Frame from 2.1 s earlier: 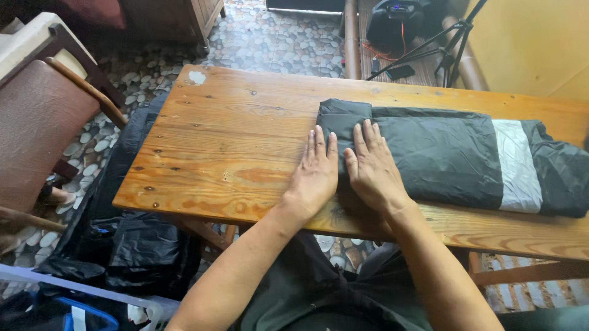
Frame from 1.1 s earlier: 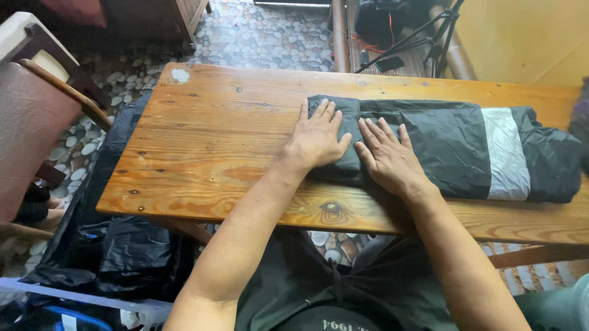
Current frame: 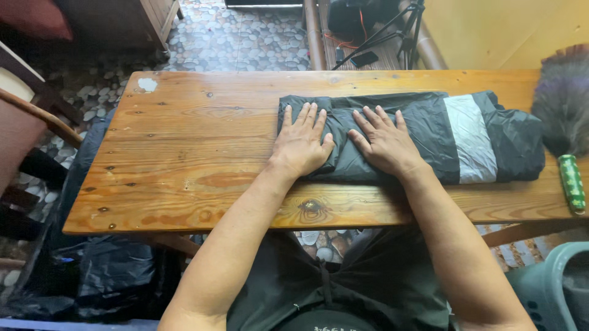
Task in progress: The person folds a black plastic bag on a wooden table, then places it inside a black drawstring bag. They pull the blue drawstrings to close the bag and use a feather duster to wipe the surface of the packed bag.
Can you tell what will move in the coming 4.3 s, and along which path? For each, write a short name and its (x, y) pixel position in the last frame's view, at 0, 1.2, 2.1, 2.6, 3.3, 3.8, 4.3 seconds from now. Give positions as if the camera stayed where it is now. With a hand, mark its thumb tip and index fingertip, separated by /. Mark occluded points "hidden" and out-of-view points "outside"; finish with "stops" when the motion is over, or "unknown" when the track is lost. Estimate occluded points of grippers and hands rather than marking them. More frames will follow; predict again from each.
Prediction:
left hand: (332, 143)/(325, 118) (335, 139)/(323, 113) (318, 165)/(311, 118) (350, 145)/(325, 139) (348, 133)/(349, 128) stops
right hand: (351, 137)/(355, 118) (366, 112)/(369, 93) (354, 121)/(356, 111) (354, 129)/(353, 126) (444, 114)/(429, 95) (449, 128)/(437, 113) (411, 109)/(427, 91)

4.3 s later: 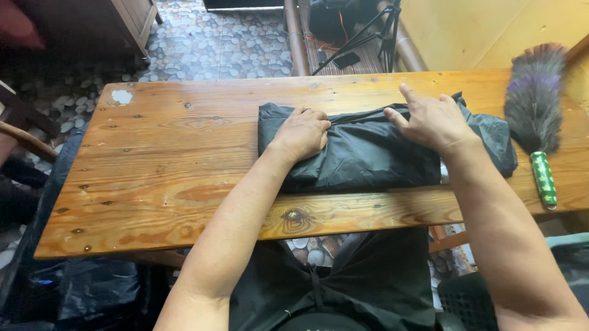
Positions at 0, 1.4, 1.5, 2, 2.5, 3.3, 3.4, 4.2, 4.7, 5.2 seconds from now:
black plastic bag with silver stripe: (387, 148) (388, 149) (391, 149) (392, 149) (379, 147) (380, 147) (380, 149) (372, 149) (375, 148) (380, 144)
left hand: (330, 138)/(331, 133) (294, 137)/(292, 133) (294, 144)/(275, 133) (298, 138)/(256, 135) (271, 104)/(260, 97) (310, 119)/(277, 96) (324, 127)/(279, 96) (295, 160)/(254, 136) (304, 172)/(298, 131) (323, 178)/(327, 137)
right hand: (388, 113)/(404, 94) (366, 141)/(376, 125) (366, 141)/(376, 125) (365, 139)/(375, 124) (336, 139)/(350, 123) (307, 143)/(353, 126) (307, 144)/(352, 127) (303, 143)/(352, 126) (315, 147)/(349, 123) (347, 140)/(351, 121)

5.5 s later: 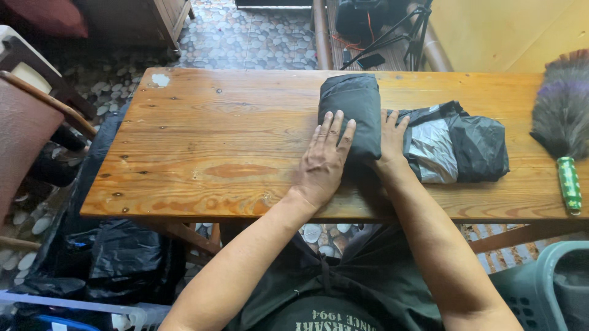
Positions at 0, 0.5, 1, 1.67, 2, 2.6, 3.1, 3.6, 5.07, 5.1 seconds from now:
black plastic bag with silver stripe: (402, 138) (397, 141) (385, 141) (379, 141) stops
left hand: (336, 163)/(353, 128) (322, 152)/(297, 117) (306, 158)/(265, 135) (313, 126)/(302, 125) (323, 111)/(335, 98) (342, 124)/(349, 109) (344, 125)/(345, 121) (343, 124)/(342, 125) (363, 141)/(356, 118) (363, 141)/(358, 117)
right hand: (372, 134)/(374, 118) (333, 131)/(372, 118) (333, 132)/(371, 116) (340, 127)/(371, 117) (358, 124)/(371, 115) (419, 126)/(419, 103) (426, 126)/(422, 118) (395, 142)/(407, 119) (397, 149)/(399, 127) (398, 149)/(399, 127)

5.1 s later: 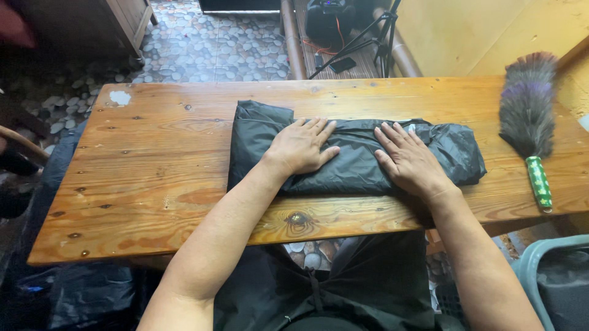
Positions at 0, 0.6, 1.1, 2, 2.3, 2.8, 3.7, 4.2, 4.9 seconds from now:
black plastic bag with silver stripe: (356, 154) (356, 155) (355, 154) (353, 151) (354, 151) (358, 147) (367, 140) (367, 143) (357, 150)
right hand: (377, 159)/(376, 136) (393, 161)/(398, 140) (361, 155)/(367, 135) (422, 187)/(413, 188) (405, 170)/(409, 166) (415, 145)/(413, 142) (456, 110)/(456, 98) (496, 71)/(468, 106) (405, 116)/(426, 115)

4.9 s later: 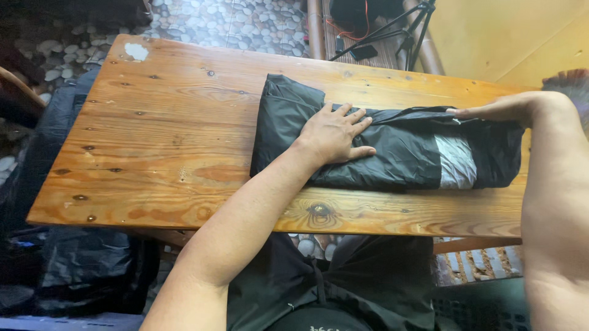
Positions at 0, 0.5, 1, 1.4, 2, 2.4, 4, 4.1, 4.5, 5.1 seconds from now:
black plastic bag with silver stripe: (387, 145) (385, 146) (389, 145) (390, 146) (390, 143) (391, 136) (369, 128) (356, 124) (360, 118) (338, 121)
left hand: (376, 157)/(372, 123) (375, 158)/(370, 124) (374, 156)/(367, 124) (384, 149)/(378, 117) (396, 169)/(380, 126) (396, 163)/(376, 128) (383, 150)/(378, 118) (386, 146)/(387, 122) (386, 142)/(379, 128) (370, 120)/(379, 108)
right hand: (450, 117)/(466, 118) (445, 135)/(457, 143) (446, 129)/(460, 129) (443, 129)/(465, 130) (449, 118)/(478, 116) (446, 70)/(474, 36) (465, 39)/(471, 45) (447, 33)/(397, 32) (411, 117)/(399, 115) (361, 173)/(371, 122)

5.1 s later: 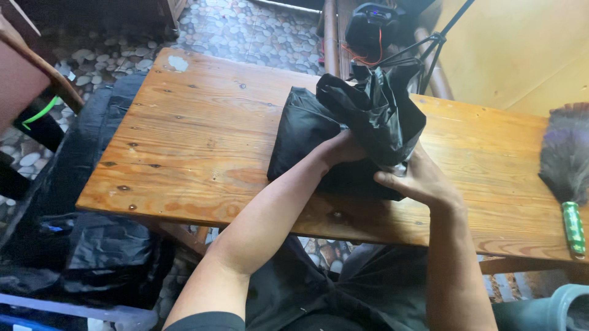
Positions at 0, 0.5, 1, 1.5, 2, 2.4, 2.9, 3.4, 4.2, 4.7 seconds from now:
black plastic bag with silver stripe: (359, 133) (353, 137) (344, 135) (341, 135) (342, 139) (342, 142) (341, 141) (340, 146) stops
left hand: (389, 134)/(397, 124) (362, 102)/(375, 92) (324, 82)/(325, 75) (284, 86)/(290, 80) (300, 104)/(305, 95) (378, 153)/(367, 109) (359, 169)/(344, 125) (367, 161)/(339, 116) (342, 141)/(327, 112) (263, 128)/(275, 125)
right hand: (379, 182)/(390, 136) (370, 167)/(386, 132) (365, 174)/(377, 122) (352, 183)/(355, 122) (350, 188)/(348, 131) (349, 191)/(346, 137) (363, 115)/(363, 92) (350, 99)/(351, 116) (343, 130)/(334, 118) (337, 137)/(334, 118)

